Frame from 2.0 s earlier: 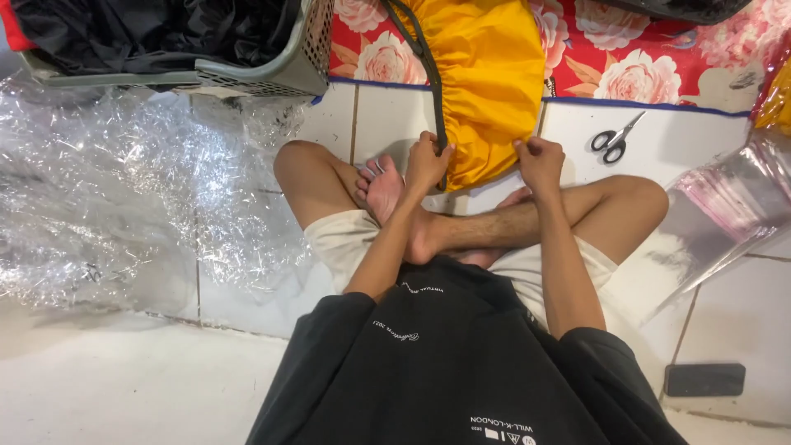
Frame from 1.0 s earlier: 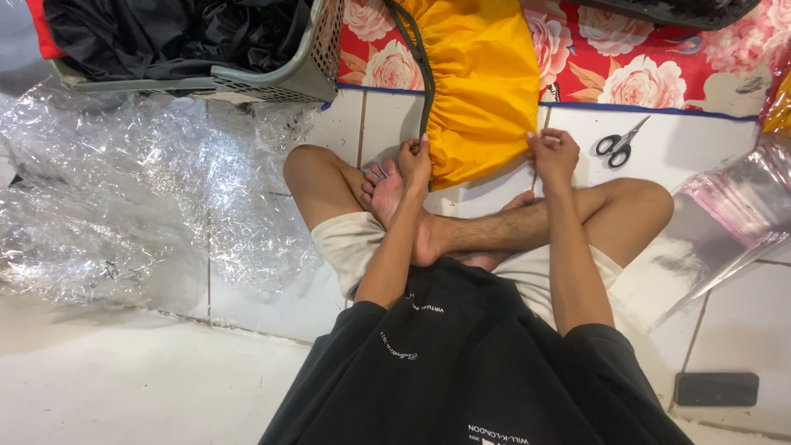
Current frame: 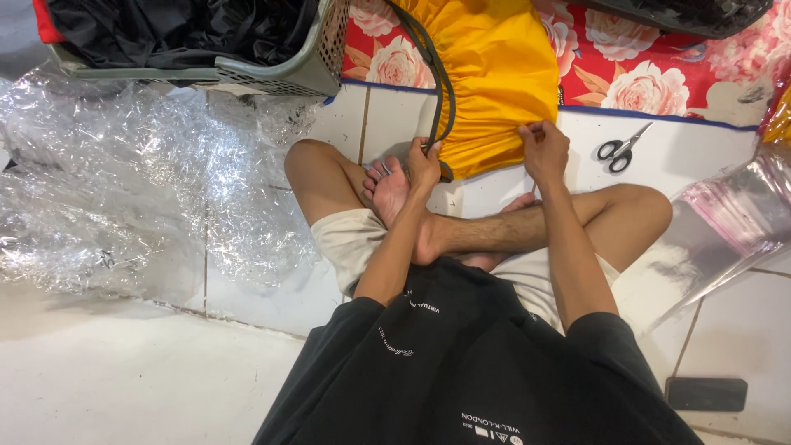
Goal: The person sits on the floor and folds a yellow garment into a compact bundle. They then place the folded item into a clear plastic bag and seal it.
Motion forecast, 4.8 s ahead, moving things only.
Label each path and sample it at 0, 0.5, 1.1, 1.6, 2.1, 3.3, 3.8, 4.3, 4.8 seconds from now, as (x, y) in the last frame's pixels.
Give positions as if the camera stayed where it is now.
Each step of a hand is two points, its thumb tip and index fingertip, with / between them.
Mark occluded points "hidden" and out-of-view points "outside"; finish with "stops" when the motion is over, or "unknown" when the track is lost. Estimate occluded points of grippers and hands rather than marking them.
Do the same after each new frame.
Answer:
yellow fabric seat cover: (497, 67) (498, 61) (500, 64) (494, 74) (482, 87) stops
black motorcycle seat: (677, 14) (677, 14) (677, 14) (677, 14) (677, 14) outside outside outside outside
left hand: (437, 141)/(433, 142) (456, 149)/(445, 126) (447, 144)/(441, 132) (445, 140)/(446, 149) (430, 152)/(429, 148) (443, 138)/(442, 148) stops
right hand: (521, 126)/(526, 130) (507, 137)/(508, 139) (514, 137)/(517, 127) (524, 135)/(525, 144) (548, 113)/(556, 122) outside outside outside outside

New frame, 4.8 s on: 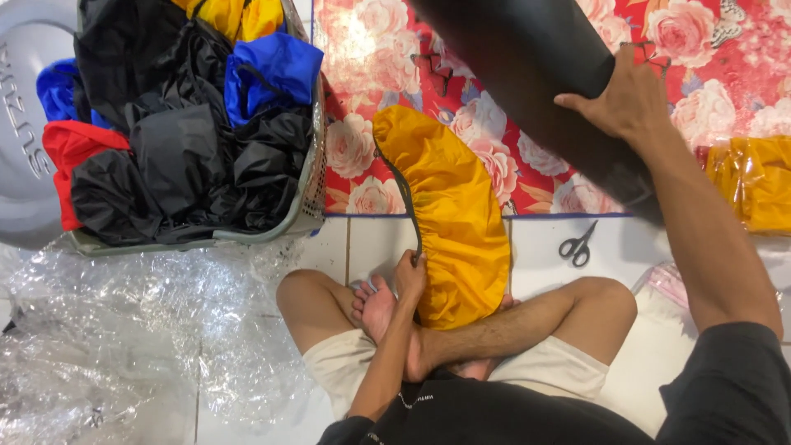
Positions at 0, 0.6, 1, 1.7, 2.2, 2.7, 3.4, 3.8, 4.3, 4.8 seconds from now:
yellow fabric seat cover: (452, 214) (453, 214) (455, 212) (456, 216) (452, 209) (452, 207) (448, 186) (442, 171) (445, 179) (448, 179)
black motorcycle seat: (538, 68) (578, 94) (572, 110) (578, 123) (561, 135) (569, 117) (572, 175) stops
left hand: (423, 254)/(421, 262) (423, 254)/(420, 264) (424, 252)/(422, 262) (422, 254)/(425, 260) (422, 254)/(423, 258) (424, 257)/(422, 266) (416, 230)/(417, 233) (401, 239)/(394, 239) (419, 259)/(411, 255) (421, 266)/(414, 255)
right hand: (559, 97)/(621, 68) (621, 58)/(642, 70) (620, 108)/(623, 141) (566, 249)/(617, 269) (595, 240)/(635, 254) (693, 167)/(709, 158) (496, 251)/(508, 252) (467, 281)/(462, 274) (476, 234)/(480, 237) (457, 279)/(451, 262)

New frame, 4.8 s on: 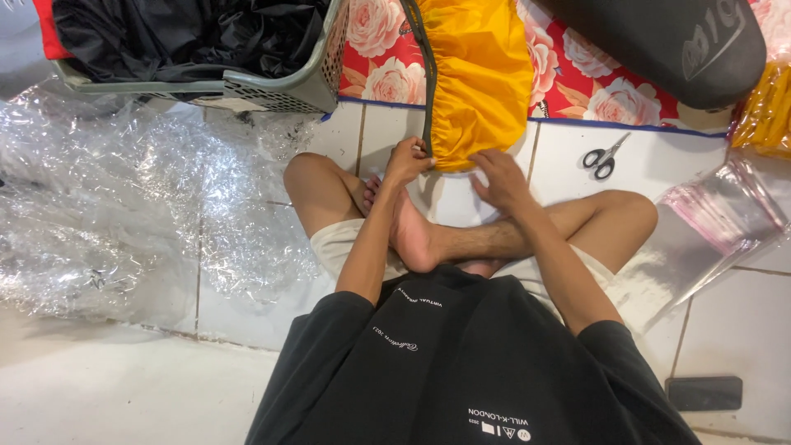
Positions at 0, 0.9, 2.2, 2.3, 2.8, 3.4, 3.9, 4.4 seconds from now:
yellow fabric seat cover: (480, 62) (475, 61) (478, 76) (480, 78) (483, 75) (483, 73) (485, 77) (487, 80)
left hand: (435, 162)/(428, 151) (426, 160)/(418, 145) (442, 91)/(441, 104) (440, 79)/(432, 88) (443, 72)/(425, 83) (417, 173)/(443, 154) (425, 165)/(426, 176) (427, 165)/(428, 174)
right hand: (472, 176)/(469, 156) (477, 163)/(476, 152) (443, 194)/(449, 193) (443, 196)/(447, 194) (427, 183)/(427, 182) (434, 171)/(435, 172) (491, 162)/(496, 156) (488, 192)/(485, 164)

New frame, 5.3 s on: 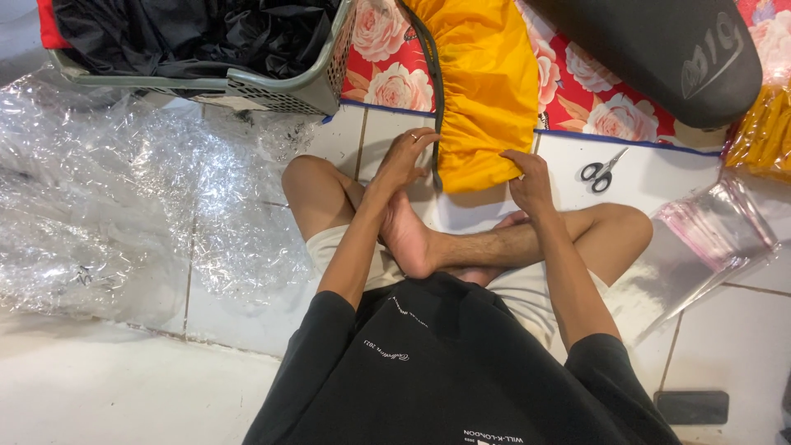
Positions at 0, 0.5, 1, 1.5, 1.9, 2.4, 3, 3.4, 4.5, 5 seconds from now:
yellow fabric seat cover: (487, 77) (486, 82) (484, 75) (484, 68) (482, 69) (475, 78) (500, 95) (504, 98) (510, 97) (511, 98)
left hand: (425, 175)/(440, 138) (443, 174)/(462, 152) (447, 166)/(455, 148) (441, 129)/(443, 138) (432, 129)/(432, 143) (426, 139)/(427, 145) (429, 135)/(428, 139) (451, 145)/(446, 150) (481, 174)/(483, 139) (469, 157)/(448, 143)
right hand: (507, 167)/(501, 153) (513, 154)/(505, 142) (514, 145)/(500, 143) (522, 141)/(517, 141) (525, 120)/(523, 134) (516, 117)/(516, 130) (528, 154)/(527, 168) (531, 183)/(538, 179) (595, 166)/(594, 165) (546, 187)/(554, 175)

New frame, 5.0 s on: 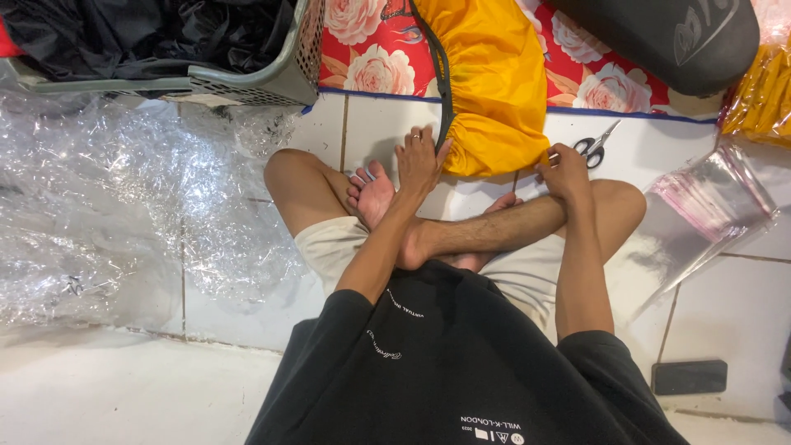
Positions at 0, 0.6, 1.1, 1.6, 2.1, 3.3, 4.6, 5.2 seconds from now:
yellow fabric seat cover: (493, 77) (492, 71) (491, 75) (486, 80) (472, 63) (481, 106) (462, 88) (466, 89)
left hand: (452, 143)/(431, 128) (440, 137)/(439, 145) (431, 138)/(430, 148) (422, 139)/(421, 148) (408, 138)/(420, 149) (402, 94)/(407, 114) (408, 127)/(406, 119) (461, 147)/(460, 139)
right hand: (535, 168)/(543, 154) (555, 132)/(545, 151) (535, 147)/(539, 146) (520, 152)/(524, 150) (540, 137)/(554, 137) (530, 163)/(529, 162) (519, 135)/(537, 142) (514, 153)/(519, 136)

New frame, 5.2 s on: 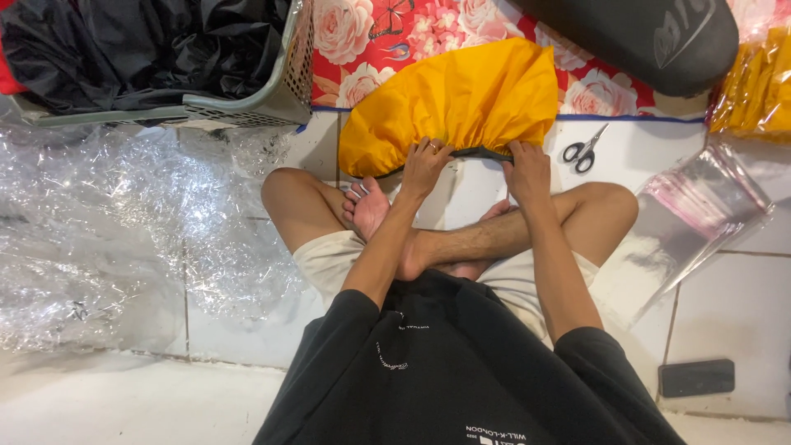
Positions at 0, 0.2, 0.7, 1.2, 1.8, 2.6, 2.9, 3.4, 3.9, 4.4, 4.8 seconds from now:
left hand: (453, 157)/(451, 150) (454, 156)/(452, 148) (448, 155)/(448, 149) (441, 155)/(440, 143) (511, 171)/(520, 153) (502, 151)/(496, 151) (498, 126)/(484, 122) (510, 88)/(501, 77) (503, 81)/(491, 82) (480, 99)/(481, 84) (493, 120)/(487, 117)
right hand: (505, 161)/(509, 145) (508, 158)/(511, 146) (560, 150)/(578, 149) (565, 150)/(580, 138) (576, 154)/(594, 139) (521, 140)/(525, 136) (518, 146)/(517, 144) (523, 127)/(521, 135) (506, 133)/(521, 134) (503, 136)/(527, 134) (508, 142)/(525, 134)

